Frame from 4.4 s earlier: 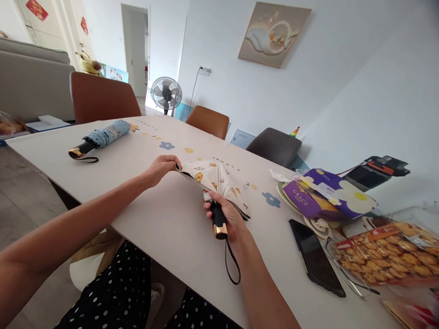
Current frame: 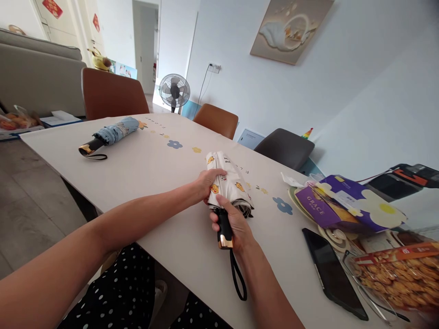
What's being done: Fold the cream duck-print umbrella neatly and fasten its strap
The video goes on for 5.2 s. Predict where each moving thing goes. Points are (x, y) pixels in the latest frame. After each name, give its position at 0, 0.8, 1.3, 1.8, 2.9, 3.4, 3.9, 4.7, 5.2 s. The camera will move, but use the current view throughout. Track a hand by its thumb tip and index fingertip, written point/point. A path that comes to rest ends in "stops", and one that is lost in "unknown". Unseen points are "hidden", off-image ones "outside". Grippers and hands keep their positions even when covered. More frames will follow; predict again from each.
cream duck-print umbrella: (224, 192) (213, 200) (215, 201) (234, 194) (232, 191) (229, 192) (240, 192) (230, 190) (218, 195)
right hand: (216, 195)/(213, 194) (202, 205)/(205, 210) (204, 207)/(204, 208) (219, 199)/(221, 201) (224, 198)/(229, 205) (221, 198)/(224, 204) (225, 196)/(227, 203) (226, 195)/(219, 193) (208, 205)/(212, 208)

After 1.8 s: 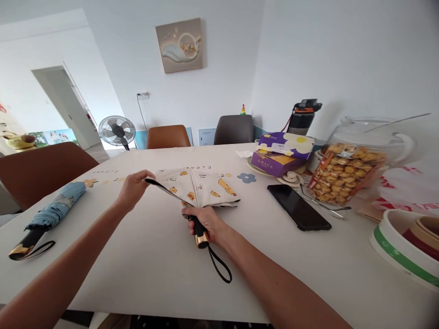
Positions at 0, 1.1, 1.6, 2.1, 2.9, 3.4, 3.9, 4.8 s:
cream duck-print umbrella: (194, 197) (192, 196) (191, 198) (194, 194) (187, 197) (184, 206) (183, 208) (191, 201)
left hand: (150, 183)/(156, 181) (166, 190)/(172, 185) (180, 172)/(174, 167) unknown
right hand: (181, 211)/(186, 211) (186, 207)/(194, 210) (181, 209)/(187, 213) (184, 206)/(189, 210) (180, 206)/(178, 206) (172, 223)/(178, 223) (171, 228)/(173, 231) (179, 220)/(182, 218)

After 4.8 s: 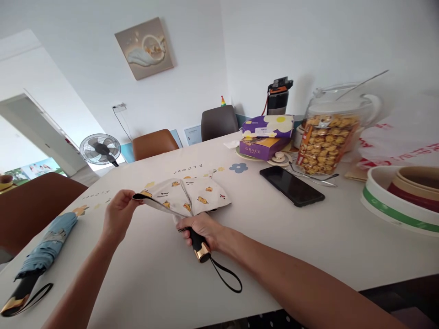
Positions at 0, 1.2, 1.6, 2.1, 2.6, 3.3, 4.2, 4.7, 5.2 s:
cream duck-print umbrella: (187, 206) (186, 207) (185, 207) (183, 208) (186, 202) (173, 212) (173, 211) stops
right hand: (178, 228)/(181, 225) (179, 224)/(187, 221) (177, 228)/(184, 223) (175, 231)/(183, 226) (177, 224)/(182, 220) (167, 237)/(174, 236) (170, 229)/(172, 228) (169, 229)/(171, 226) (170, 226)/(172, 223)

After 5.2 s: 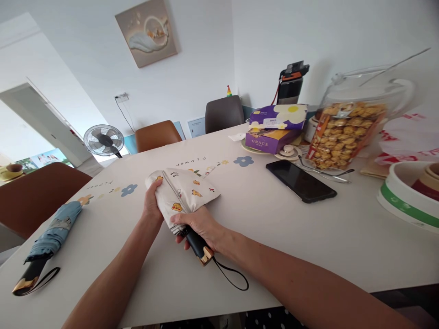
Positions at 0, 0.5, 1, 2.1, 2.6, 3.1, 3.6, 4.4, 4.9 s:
cream duck-print umbrella: (178, 201) (185, 198) (186, 194) (189, 196) (193, 196) (194, 197) (194, 197) (192, 201) (191, 200)
left hand: (164, 180)/(173, 180) (169, 179)/(178, 180) (184, 185)/(189, 187) (186, 186)/(190, 187) (174, 187)/(173, 189) (172, 190)/(171, 186) (175, 185)/(176, 180) (199, 172)/(192, 178) (180, 160)/(180, 161)
right hand: (172, 218)/(175, 215) (176, 213)/(182, 211) (178, 209)/(182, 207) (179, 217)/(186, 215) (181, 211)/(188, 212) (181, 212)/(189, 212) (180, 214)/(188, 214) (180, 219)/(187, 220) (179, 220)/(187, 217)

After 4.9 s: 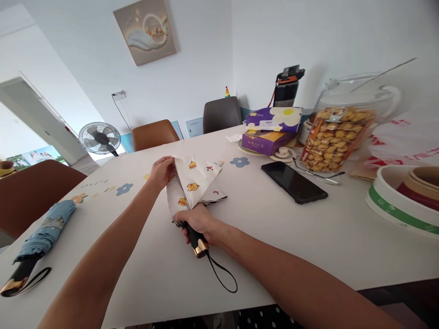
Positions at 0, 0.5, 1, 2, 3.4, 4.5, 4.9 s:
left hand: (176, 160)/(177, 161) (158, 165)/(162, 168) (149, 163)/(149, 164) (152, 196)/(157, 187) (144, 202)/(140, 206) (140, 200)/(140, 204) (153, 208)/(151, 203)

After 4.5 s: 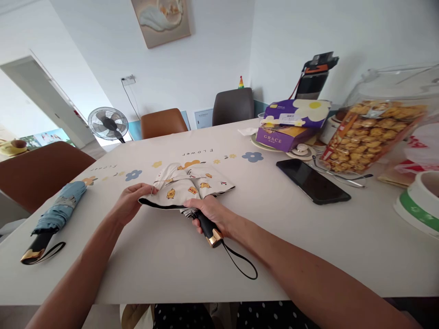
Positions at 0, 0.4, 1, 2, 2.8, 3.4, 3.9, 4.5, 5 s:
cream duck-print umbrella: (193, 194) (193, 194) (193, 194) (192, 192) (192, 196) (178, 196) (184, 199) (182, 205) (188, 206)
left hand: (152, 187)/(151, 191) (163, 196)/(162, 191) (155, 194)/(157, 188) (121, 185)/(118, 180) (187, 173)/(179, 170) (172, 175)/(172, 175) (173, 174)/(179, 174) (160, 173)/(158, 174) (208, 184)/(217, 180)
right hand: (184, 205)/(192, 207) (184, 204)/(192, 206) (183, 205)/(192, 206) (185, 206)/(194, 206) (185, 215)/(189, 213) (180, 195)/(181, 202) (174, 215)/(178, 217) (171, 226)/(176, 230) (173, 220)/(178, 224)

